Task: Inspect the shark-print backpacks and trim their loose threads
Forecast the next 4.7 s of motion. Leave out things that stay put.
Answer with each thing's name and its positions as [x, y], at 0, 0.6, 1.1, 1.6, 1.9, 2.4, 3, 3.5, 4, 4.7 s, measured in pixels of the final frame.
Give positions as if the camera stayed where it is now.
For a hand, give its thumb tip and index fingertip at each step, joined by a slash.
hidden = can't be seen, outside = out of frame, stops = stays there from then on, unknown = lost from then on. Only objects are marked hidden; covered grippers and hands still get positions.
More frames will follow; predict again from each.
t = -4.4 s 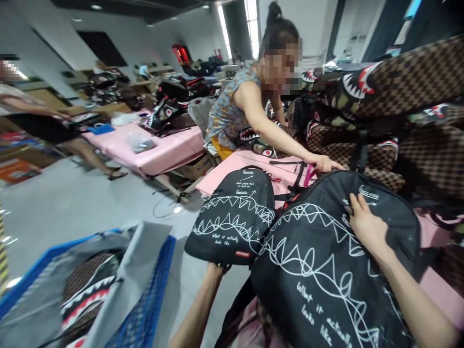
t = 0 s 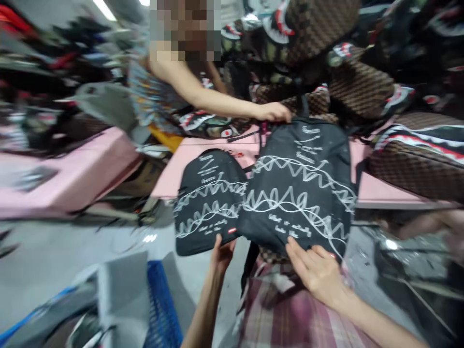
black backpack with white scribble shark teeth: [209, 203] [121, 212] hidden hidden hidden hidden hidden hidden hidden hidden
black backpack with white scribble shark teeth: [301, 191] [292, 191] [291, 196] [301, 192] [332, 106] [339, 125] [356, 126] [356, 121] [374, 102] [390, 100]
left hand: [221, 236]/[229, 229] [219, 234]/[226, 228] [225, 223]/[231, 227] [270, 158]/[268, 154] [257, 129]/[247, 115] [278, 112]/[277, 96] [275, 125]/[285, 116] [261, 137]/[265, 131] [323, 88]/[357, 29] [314, 76]/[351, 41]
right hand: [300, 259]/[287, 250] [303, 254]/[277, 244] [335, 193]/[329, 180] unknown

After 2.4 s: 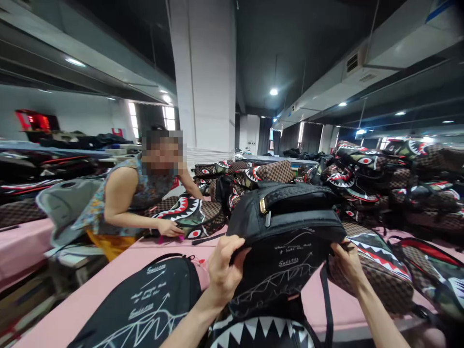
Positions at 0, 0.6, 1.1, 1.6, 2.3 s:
black backpack with white scribble shark teeth: [281, 249] [280, 261] [277, 261] [279, 255] [285, 255]
left hand: [243, 246]/[242, 242] [240, 256]/[246, 253] [230, 262]/[234, 260] [260, 247]/[265, 238] [256, 243]/[265, 238]
right hand: [330, 244]/[330, 243] [325, 246]/[329, 228] [311, 242]/[306, 232] [323, 237]/[320, 225] [315, 232]/[308, 223]

